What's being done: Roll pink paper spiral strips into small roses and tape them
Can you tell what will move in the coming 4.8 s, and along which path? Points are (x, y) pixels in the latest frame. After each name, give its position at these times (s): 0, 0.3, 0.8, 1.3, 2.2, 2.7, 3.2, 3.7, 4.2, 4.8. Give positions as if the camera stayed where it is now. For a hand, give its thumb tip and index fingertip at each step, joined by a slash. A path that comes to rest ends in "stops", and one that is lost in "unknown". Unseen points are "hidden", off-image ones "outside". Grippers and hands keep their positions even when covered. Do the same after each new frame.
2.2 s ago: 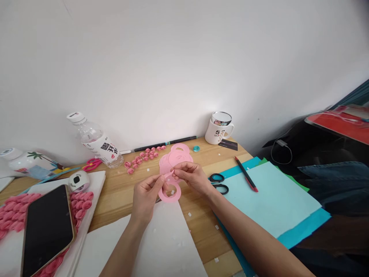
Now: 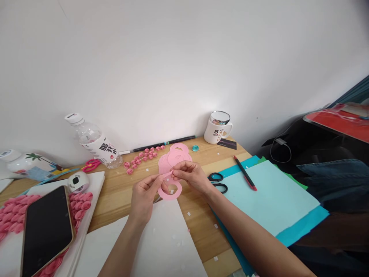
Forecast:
left hand: (165, 177)/(166, 188) (165, 177)/(166, 188) (165, 177)/(165, 189) (165, 176)/(166, 187) (167, 177)/(168, 185) (167, 177)/(168, 184) (168, 179)/(170, 184) (168, 178)/(170, 183) (169, 180)/(171, 185) (167, 178)/(170, 178)

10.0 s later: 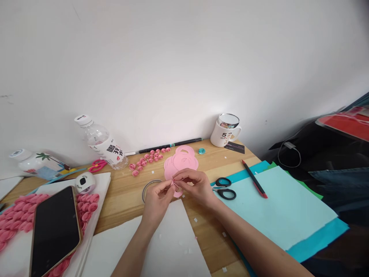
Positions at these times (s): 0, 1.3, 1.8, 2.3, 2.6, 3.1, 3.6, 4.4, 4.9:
pink paper spiral strip: (176, 189) (175, 187) (173, 186) (172, 187) (172, 186) (169, 182) (173, 182) stops

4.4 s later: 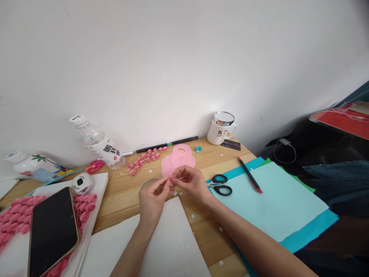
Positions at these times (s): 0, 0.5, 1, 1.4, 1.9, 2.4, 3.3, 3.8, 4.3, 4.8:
right hand: (172, 180)/(173, 176) (173, 181)/(174, 176) (174, 180)/(177, 178) (175, 180)/(180, 178) (174, 178)/(180, 177) (173, 183)/(177, 183) stops

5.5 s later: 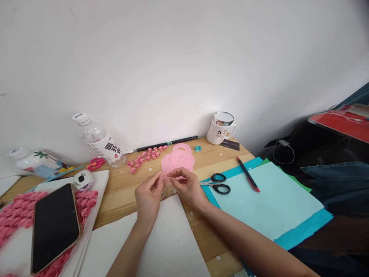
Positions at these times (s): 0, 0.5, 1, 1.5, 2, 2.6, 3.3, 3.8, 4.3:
pink paper spiral strip: (164, 177) (152, 177) (149, 177) (145, 176) (144, 175) (141, 175) (144, 174) (160, 176) (162, 176)
black-handled scissors: (216, 183) (216, 183) (216, 183) (213, 183) (206, 176) (172, 182) (186, 181) (210, 190) (202, 188)
thin roll of white tape: (155, 187) (156, 187) (158, 184) (156, 182) (153, 181) (152, 183) (156, 184) (163, 190) (161, 190)
left hand: (163, 177)/(165, 173) (154, 177)/(157, 173) (152, 176)/(154, 171) (149, 174)/(150, 170) (147, 173)/(147, 170) (145, 173)/(147, 170) (148, 175)/(150, 170) (163, 178)/(165, 174) (163, 176)/(166, 173)
right hand: (172, 179)/(169, 177) (167, 192)/(161, 192) (168, 184)/(162, 173) (223, 184)/(210, 180) (210, 181)/(202, 167) (167, 199)/(166, 187) (192, 189)/(185, 180) (209, 180)/(203, 183) (199, 182)/(199, 186)

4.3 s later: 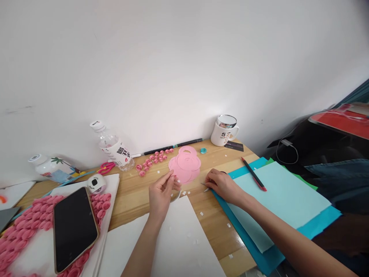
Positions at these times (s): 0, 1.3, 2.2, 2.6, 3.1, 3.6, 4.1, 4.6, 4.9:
pink paper spiral strip: (174, 176) (182, 181) (182, 179) (182, 180) (176, 176) (179, 179) stops
black-handled scissors: (211, 187) (226, 180) stops
left hand: (175, 176)/(176, 173) (182, 181)/(185, 179) (181, 181)/(185, 179) (181, 180)/(182, 178) (175, 177)/(176, 175) (178, 179)/(182, 180) stops
right hand: (208, 182)/(208, 186) (188, 181)/(189, 186) (183, 181)/(184, 184) (186, 178)/(184, 183) (181, 176)/(180, 179) (183, 177)/(181, 181) stops

